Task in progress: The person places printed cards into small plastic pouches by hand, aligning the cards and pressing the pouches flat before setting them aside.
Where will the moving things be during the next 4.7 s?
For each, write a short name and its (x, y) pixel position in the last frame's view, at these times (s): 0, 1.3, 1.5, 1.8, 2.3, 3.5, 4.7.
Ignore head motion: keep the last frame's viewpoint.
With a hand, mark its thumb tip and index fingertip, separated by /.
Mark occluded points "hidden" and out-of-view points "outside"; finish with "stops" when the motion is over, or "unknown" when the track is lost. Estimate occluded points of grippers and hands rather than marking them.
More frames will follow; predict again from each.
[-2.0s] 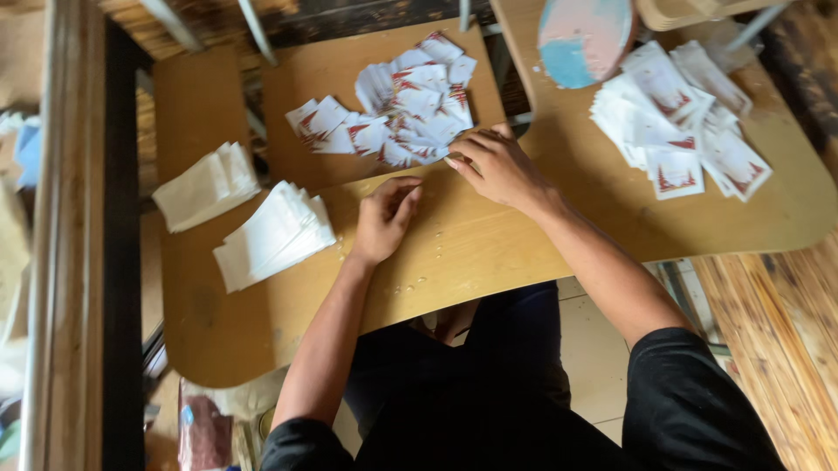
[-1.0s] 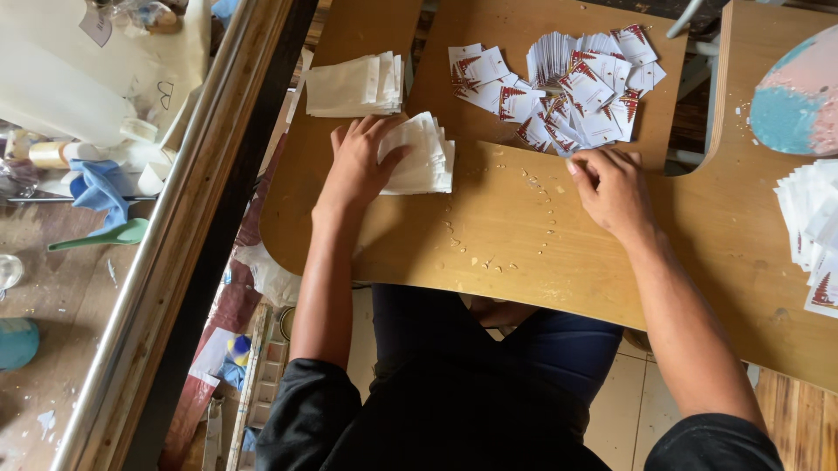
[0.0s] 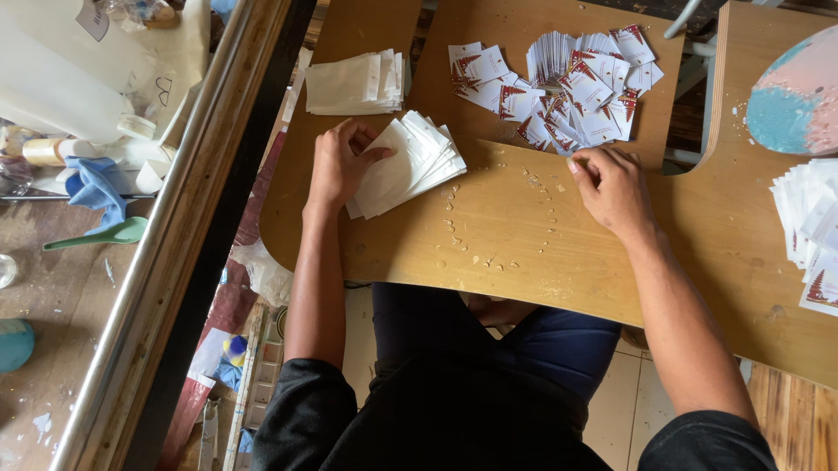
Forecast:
small white plastic pouch: (386, 167) (547, 175) (563, 163) (569, 165) (571, 166) (571, 156) (552, 172)
left hand: (394, 153)/(377, 138) (528, 166)/(533, 140) (543, 157)/(551, 130) (545, 162)/(556, 130) (549, 171)/(565, 139) (547, 170)/(545, 106) (560, 209)/(576, 155)
right hand: (573, 167)/(573, 158) (595, 156)/(590, 167) (583, 168)/(587, 167) (583, 166)/(587, 171) (587, 160)/(587, 164) (588, 167)/(591, 168) (568, 190)/(569, 184)

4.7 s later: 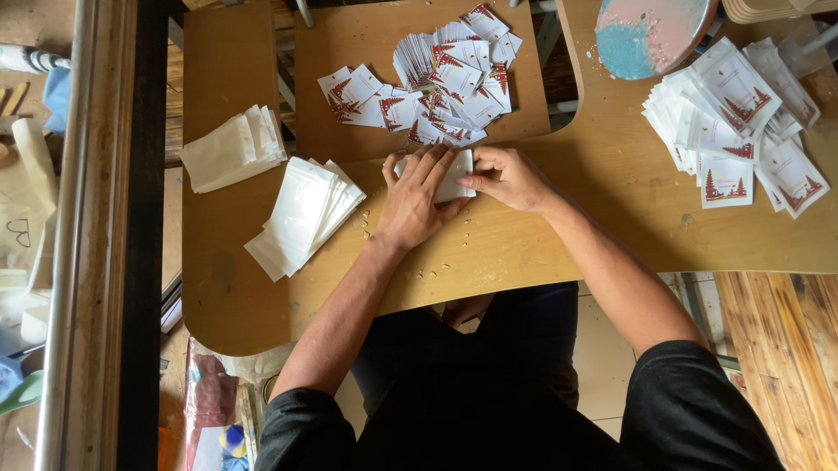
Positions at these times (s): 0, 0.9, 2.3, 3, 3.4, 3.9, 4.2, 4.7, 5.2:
small white plastic pouch: (436, 175) (424, 171) (428, 165) (413, 164) (416, 166) (415, 168) (419, 169) stops
white card with red temple print: hidden (474, 100) (463, 107) (484, 148) (477, 156) (469, 167) (465, 169) stops
left hand: (464, 203)/(456, 150) (456, 187)/(444, 149) (459, 187)/(443, 138) (443, 188)/(428, 132) (445, 190)/(431, 138) (445, 190)/(432, 142) (446, 188)/(437, 146) stops
right hand: (461, 184)/(462, 177) (467, 113)/(473, 89) (458, 138)/(471, 86) (486, 167)/(487, 131) (478, 166)/(481, 145) (472, 176)/(472, 156) (468, 178)/(466, 156) (467, 184)/(460, 159) (465, 189)/(455, 149)

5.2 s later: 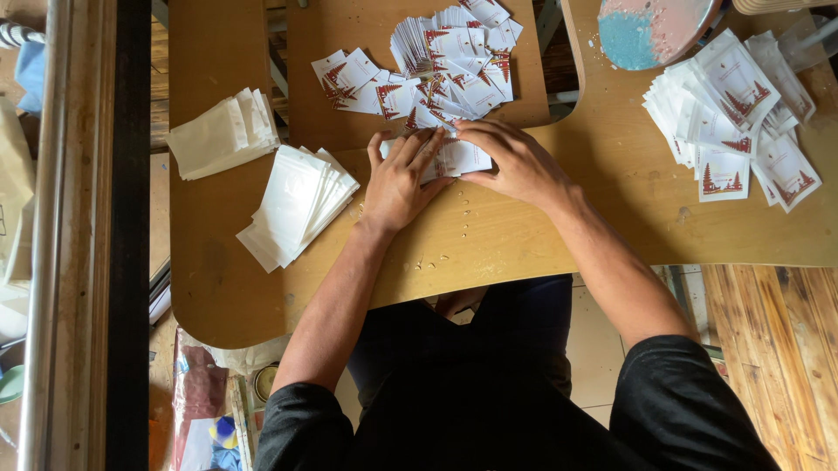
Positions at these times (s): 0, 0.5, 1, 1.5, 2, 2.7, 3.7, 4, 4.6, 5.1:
small white plastic pouch: (420, 157) (418, 153) (422, 158) (427, 161) (430, 167) (440, 157) (449, 168) (450, 168) (453, 173) (444, 146)
white card with red temple print: (462, 157) (461, 146) (452, 155) (447, 158) (444, 166) (449, 157) (449, 168) (449, 168) (444, 174) (437, 155)
left hand: (447, 181)/(442, 131) (446, 177)/(434, 125) (448, 184)/(440, 130) (452, 186)/(446, 133) (455, 193)/(457, 143) (447, 183)/(447, 128) (455, 194)/(454, 141) (456, 195)/(457, 143) (459, 200)/(462, 149) (463, 185)/(425, 114)
right hand: (464, 177)/(455, 136) (486, 137)/(489, 134) (476, 147)/(482, 147) (470, 153)/(476, 153) (463, 162)/(477, 159) (470, 154)/(477, 162) (467, 170)/(476, 169) (467, 169)/(482, 170) (458, 170)/(488, 167) (485, 138)/(471, 151)

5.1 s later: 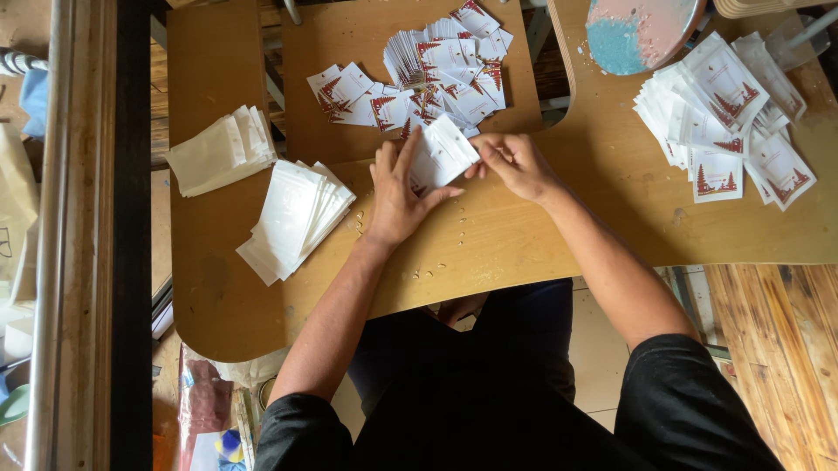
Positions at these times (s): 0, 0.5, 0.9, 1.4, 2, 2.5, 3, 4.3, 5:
small white plastic pouch: (437, 157) (452, 159) (451, 160) (447, 184) (454, 208) (458, 212) (459, 211) (446, 171) (583, 70)
white card with red temple print: (431, 166) (454, 174) (452, 173) (450, 197) (455, 220) (459, 220) (461, 217) (447, 182) (585, 86)
left hand: (457, 195)/(418, 127) (433, 172)/(422, 129) (431, 171)/(422, 130) (425, 159)/(428, 148) (448, 181)/(447, 174) (444, 181)/(448, 178) (444, 173)/(452, 171) (426, 167)/(418, 127) (415, 173)/(424, 138)
right hand: (477, 148)/(464, 161) (477, 146)/(478, 160) (473, 149)/(476, 164) (470, 166)/(477, 186) (457, 181)/(453, 177) (458, 176)/(449, 176) (463, 169)/(450, 171) (458, 181)/(452, 170) (623, 73)/(622, 66)

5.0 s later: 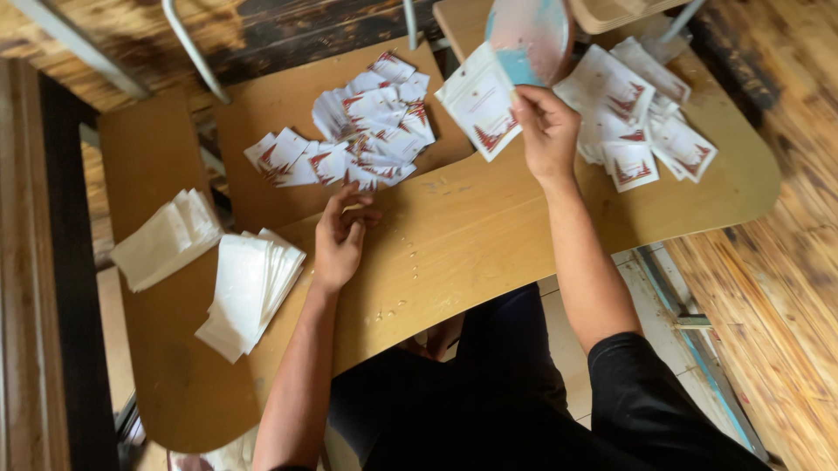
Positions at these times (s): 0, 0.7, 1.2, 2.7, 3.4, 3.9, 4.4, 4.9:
small white plastic pouch: (483, 102) (621, 76) (609, 81) stops
white card with red temple print: (488, 115) (626, 87) (615, 89) stops
small white plastic pouch: (240, 285) (240, 285) (240, 285) (240, 285) (219, 289) (261, 269) (378, 204) (381, 201)
left hand: (357, 221)/(358, 188) (367, 221)/(372, 196) (369, 220)/(373, 197) (206, 242)/(194, 230) (232, 274)/(192, 267) (255, 265)/(244, 266) (364, 197)/(369, 193) (366, 202)/(370, 187)
right hand: (516, 99)/(514, 93) (652, 66)/(653, 67) (649, 69)/(652, 73) (398, 200)/(393, 193) (400, 199)/(390, 194) (400, 197)/(391, 191) (404, 183)/(411, 191) (399, 198)/(405, 200)

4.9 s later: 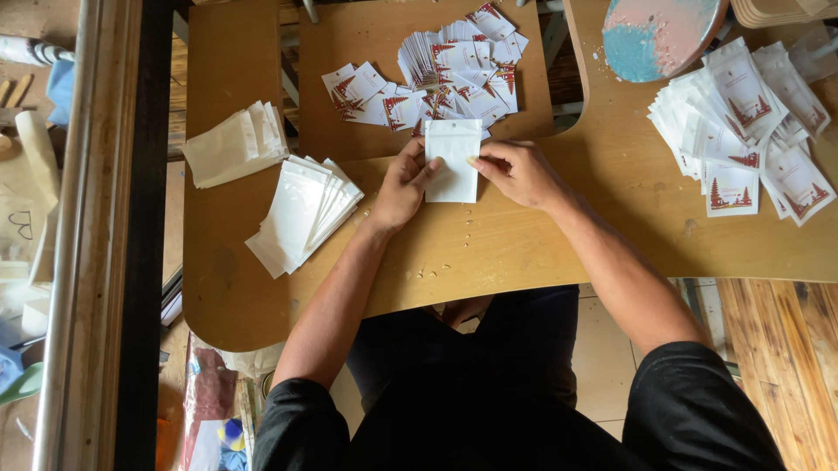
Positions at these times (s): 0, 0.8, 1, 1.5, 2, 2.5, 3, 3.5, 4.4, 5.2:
small white plastic pouch: (452, 161) (460, 184) (460, 183) (451, 156) (448, 154) (446, 158) (443, 171) stops
left hand: (436, 158)/(444, 143) (454, 177)/(463, 159) (460, 180)/(462, 147) (434, 156)/(423, 130) (430, 153)/(420, 129) (471, 190)/(459, 130) (472, 201)/(465, 141) (467, 197)/(460, 148) (471, 190)/(455, 139) (468, 190)/(455, 141)
right hand: (474, 161)/(478, 165) (482, 159)/(474, 146) (478, 159)/(475, 156) (484, 156)/(490, 154) (478, 160)/(487, 159) (474, 169)/(482, 165) (468, 182)/(475, 176) (467, 185)/(471, 177) (479, 111)/(478, 86) (461, 73)/(448, 41)

